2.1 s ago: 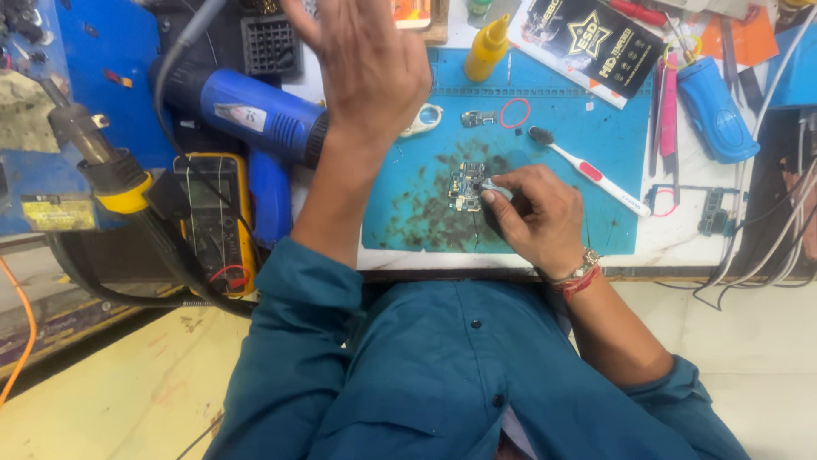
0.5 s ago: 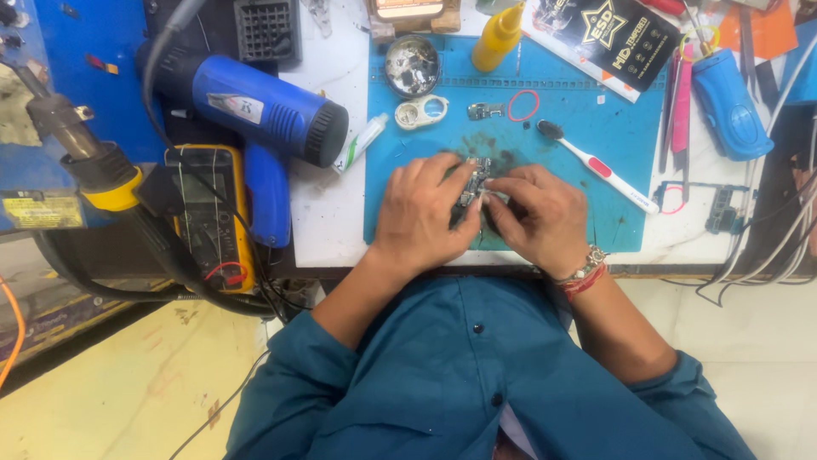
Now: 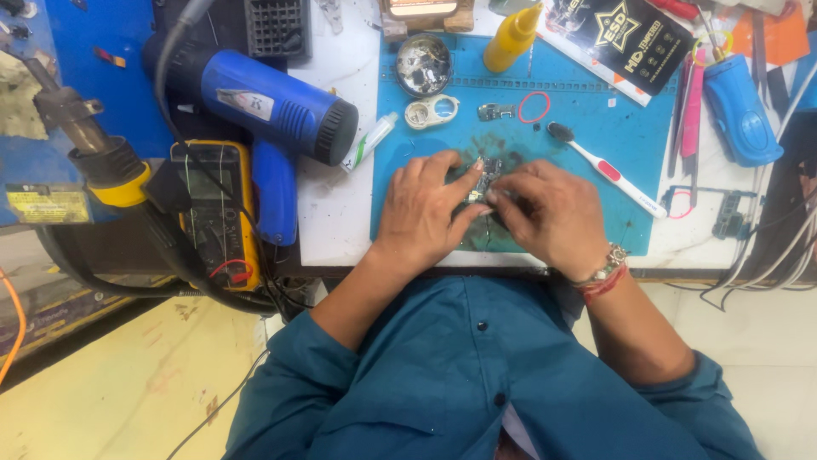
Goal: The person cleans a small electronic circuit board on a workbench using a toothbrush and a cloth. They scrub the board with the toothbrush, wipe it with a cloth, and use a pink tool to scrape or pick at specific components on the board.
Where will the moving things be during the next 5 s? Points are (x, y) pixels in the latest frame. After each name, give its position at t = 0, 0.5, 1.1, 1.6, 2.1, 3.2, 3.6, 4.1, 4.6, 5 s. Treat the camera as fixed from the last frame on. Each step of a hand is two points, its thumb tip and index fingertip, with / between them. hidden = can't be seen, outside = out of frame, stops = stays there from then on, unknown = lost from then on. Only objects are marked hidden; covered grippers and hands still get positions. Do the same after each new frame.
small circuit board: (483, 183) (480, 186) (469, 193) (465, 193) (464, 193) (473, 186) (480, 180) (481, 180) (483, 177) (481, 184)
light blue cloth: (500, 194) (494, 192) (486, 184) (485, 182) (485, 181) (453, 74) hidden hidden hidden (494, 196)
yellow squeeze bottle: (511, 40) (511, 40) (511, 40) (511, 40) (511, 40) (511, 40) (516, 24) outside hidden hidden
right hand: (493, 199)/(499, 191) (491, 198)/(495, 191) (479, 184)/(486, 180) (477, 184)/(484, 180) (476, 179)/(483, 175) (459, 82)/(459, 67) (493, 45)/(533, 12) outside (505, 6)/(504, 9) (495, 195)/(498, 176)

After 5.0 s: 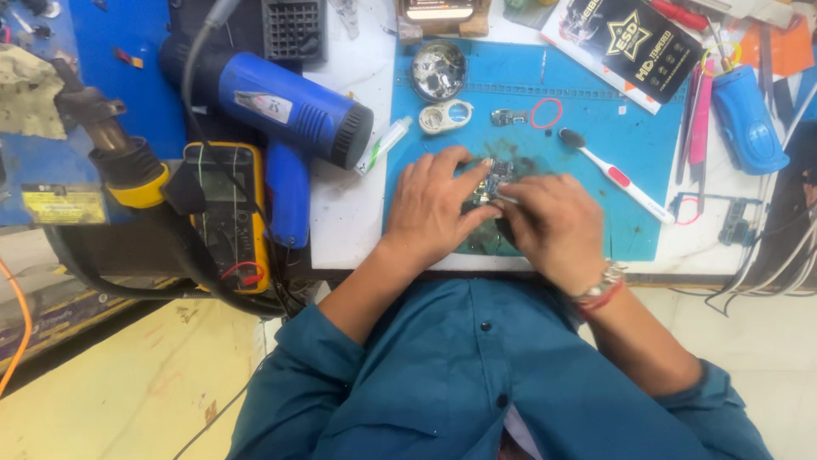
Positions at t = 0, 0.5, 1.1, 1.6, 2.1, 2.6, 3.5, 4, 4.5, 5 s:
light blue cloth: (506, 195) (515, 191) (519, 170) (516, 165) (526, 173) (515, 147) (518, 177) (521, 168) (513, 184) (512, 190)
right hand: (506, 195)/(510, 176) (503, 189)/(515, 186) (507, 173)/(518, 172) (509, 165)/(518, 156) (512, 174)/(524, 172) (512, 153)/(521, 143) (506, 184)/(517, 175) (505, 171)/(517, 166) (504, 183)/(513, 175) (504, 189)/(510, 183)

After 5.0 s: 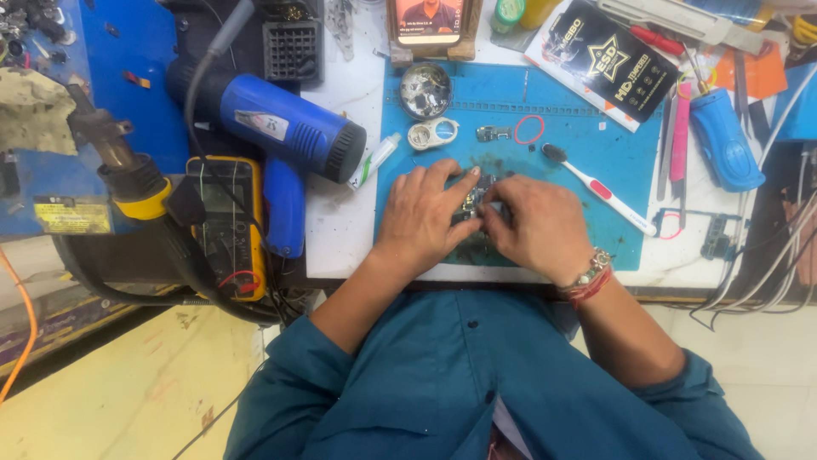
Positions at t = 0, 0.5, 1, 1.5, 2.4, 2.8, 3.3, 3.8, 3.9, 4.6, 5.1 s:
light blue cloth: (493, 207) (490, 211) (495, 198) (502, 203) (496, 153) (495, 178) (495, 206) (491, 203) (488, 204) (493, 215) (488, 199)
left hand: (474, 227)/(476, 171) (476, 228)/(476, 174) (482, 227)/(477, 174) (480, 228)/(476, 175) (482, 225)/(475, 174) (500, 230)/(467, 173) (481, 230)/(485, 183) stops
right hand: (485, 206)/(491, 200) (485, 209)/(493, 202) (487, 203)/(496, 197) (489, 202)/(498, 196) (486, 153)/(494, 146) (459, 23)/(462, 14) (489, 206)/(496, 199) (488, 205)/(494, 196) (484, 209)/(490, 201) (484, 216)/(490, 206) (492, 215)/(490, 201)

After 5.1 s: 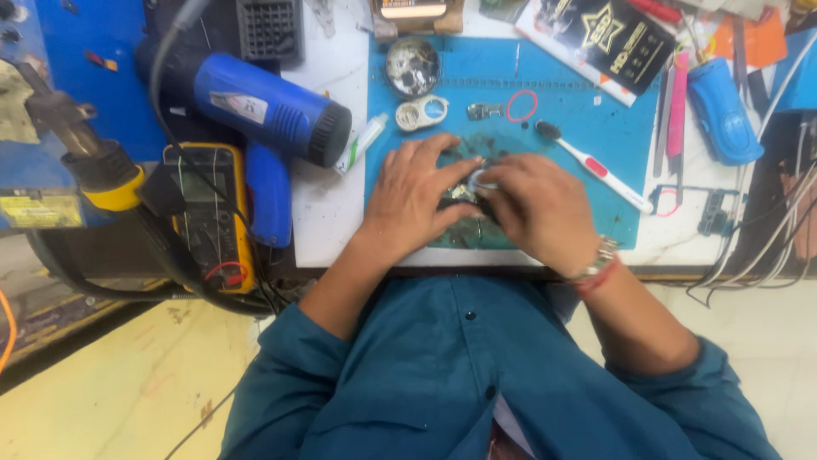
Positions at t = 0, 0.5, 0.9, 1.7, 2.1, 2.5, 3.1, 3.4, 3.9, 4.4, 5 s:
light blue cloth: (483, 183) (473, 183) (478, 178) (424, 34) (482, 180) (490, 198) (491, 191) (480, 190) (474, 192) (500, 220) (646, 39)
left hand: (472, 216)/(476, 163) (467, 215)/(474, 162) (466, 215)/(473, 161) (487, 212)/(458, 159) (471, 212)/(462, 170) (468, 211)/(465, 169) (450, 225)/(417, 171) (473, 223)/(470, 173) (467, 240)/(469, 175) (466, 230)/(467, 172) (464, 209)/(452, 162)
right hand: (487, 199)/(485, 184) (478, 197)/(476, 179) (477, 191)/(479, 177) (440, 39)/(437, 23) (478, 178)/(482, 167) (480, 200)/(489, 191) (486, 192)/(490, 184) (486, 200)/(488, 189) (479, 207)/(480, 196) (511, 212)/(510, 205) (550, 168)/(554, 163)

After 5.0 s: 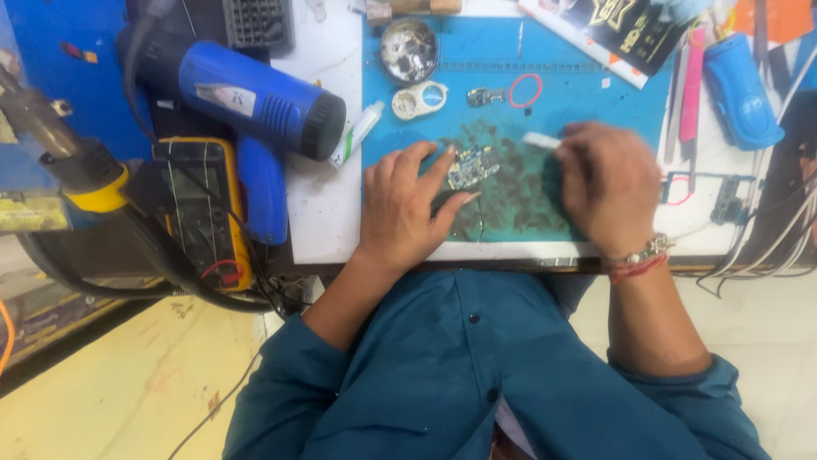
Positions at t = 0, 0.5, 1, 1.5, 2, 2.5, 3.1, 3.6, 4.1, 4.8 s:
small circuit board: (472, 167) (472, 175) (473, 171) (478, 172) (476, 176) (483, 171) (482, 178) stops
white and red toothbrush: (594, 158) (550, 176) (536, 175) (553, 168) (542, 151) (544, 171) (547, 191) (549, 190) (545, 194) (556, 200)
left hand: (468, 199)/(455, 150) (467, 202)/(459, 158) (467, 200)/(463, 157) (465, 202)/(462, 160) (469, 201)/(464, 158) (470, 201)/(466, 152) (471, 202)/(471, 161) (470, 205)/(469, 163) (468, 206)/(467, 166) (476, 209)/(475, 153)
right hand: (559, 155)/(564, 150) (513, 190)/(498, 176) (512, 193)/(491, 183) (516, 190)/(496, 183) (496, 159)/(488, 149) unknown

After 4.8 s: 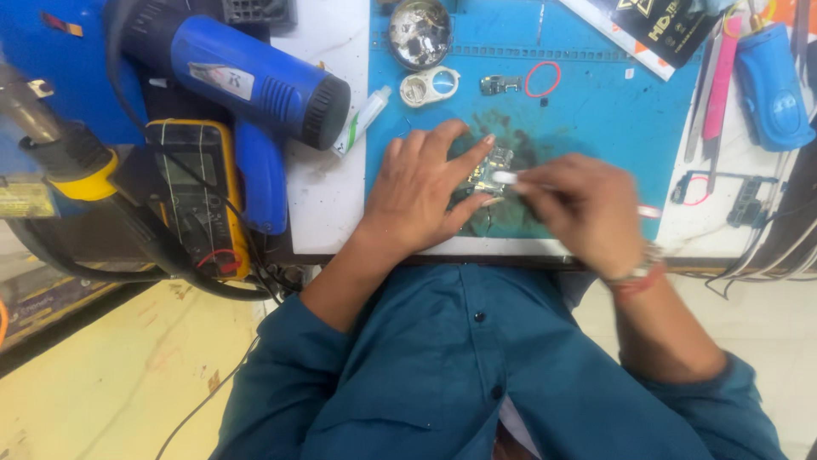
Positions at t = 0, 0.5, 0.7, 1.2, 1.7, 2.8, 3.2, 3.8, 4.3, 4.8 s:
white and red toothbrush: (574, 194) (573, 199) (570, 200) (569, 194) (571, 186) (561, 187) (567, 192) (658, 93) (652, 117) (652, 117)
pink scraping tool: (719, 87) (719, 87) (719, 87) (719, 87) (719, 87) (719, 87) (719, 87) (719, 87) (732, 61) (605, 152)
right hand: (522, 187)/(524, 177) (507, 193)/(509, 184) (508, 193)/(510, 185) (512, 186)/(515, 178) (509, 180)/(513, 173) (504, 184)/(505, 176) (504, 184)/(508, 177) (706, 100)/(711, 93) (723, 102)/(748, 88) (576, 148)/(581, 142)

